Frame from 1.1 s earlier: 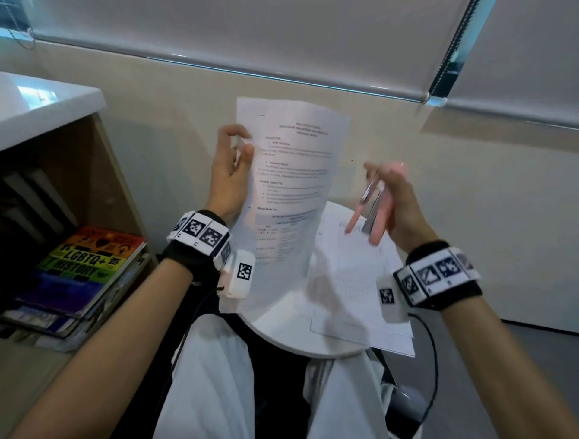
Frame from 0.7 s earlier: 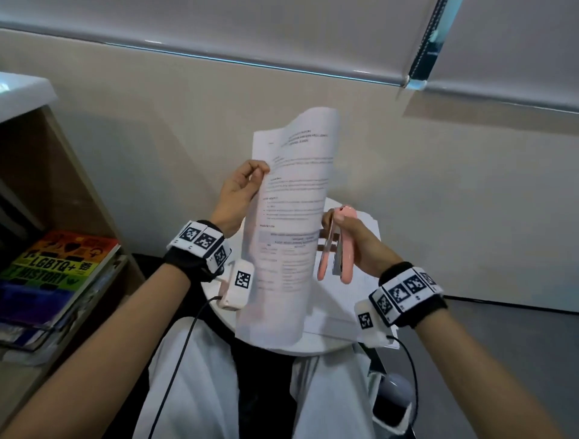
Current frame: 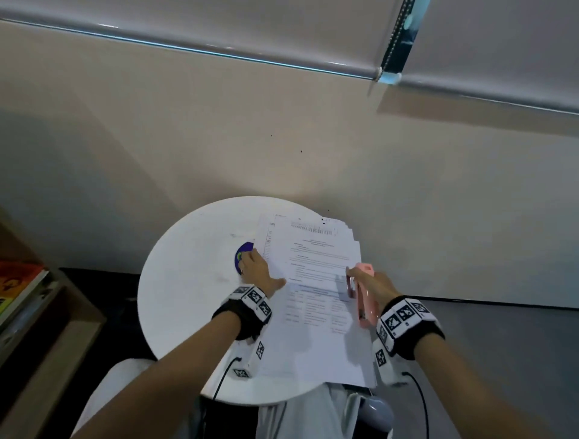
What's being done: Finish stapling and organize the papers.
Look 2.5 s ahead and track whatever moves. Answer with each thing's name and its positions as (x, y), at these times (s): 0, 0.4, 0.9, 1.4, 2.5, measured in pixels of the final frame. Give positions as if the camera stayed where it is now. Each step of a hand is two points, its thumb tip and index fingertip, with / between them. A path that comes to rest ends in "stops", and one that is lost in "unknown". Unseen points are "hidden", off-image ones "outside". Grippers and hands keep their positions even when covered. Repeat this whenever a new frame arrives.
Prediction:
pink stapler: (364, 294) (338, 295) (348, 295) (314, 296) (302, 281)
stapled printed document: (315, 303) (302, 316) (308, 318) (273, 321) (218, 303)
stack of white papers: (312, 227) (312, 227) (297, 235) (271, 235) (163, 228)
left hand: (286, 279)/(254, 251) (290, 285)/(259, 265) (277, 279)/(249, 261) (257, 277)/(228, 260) (191, 408)/(233, 318)
right hand: (350, 272)/(353, 282) (325, 275)/(333, 291) (327, 272)/(337, 284) (296, 272)/(299, 283) (323, 290)/(337, 291)

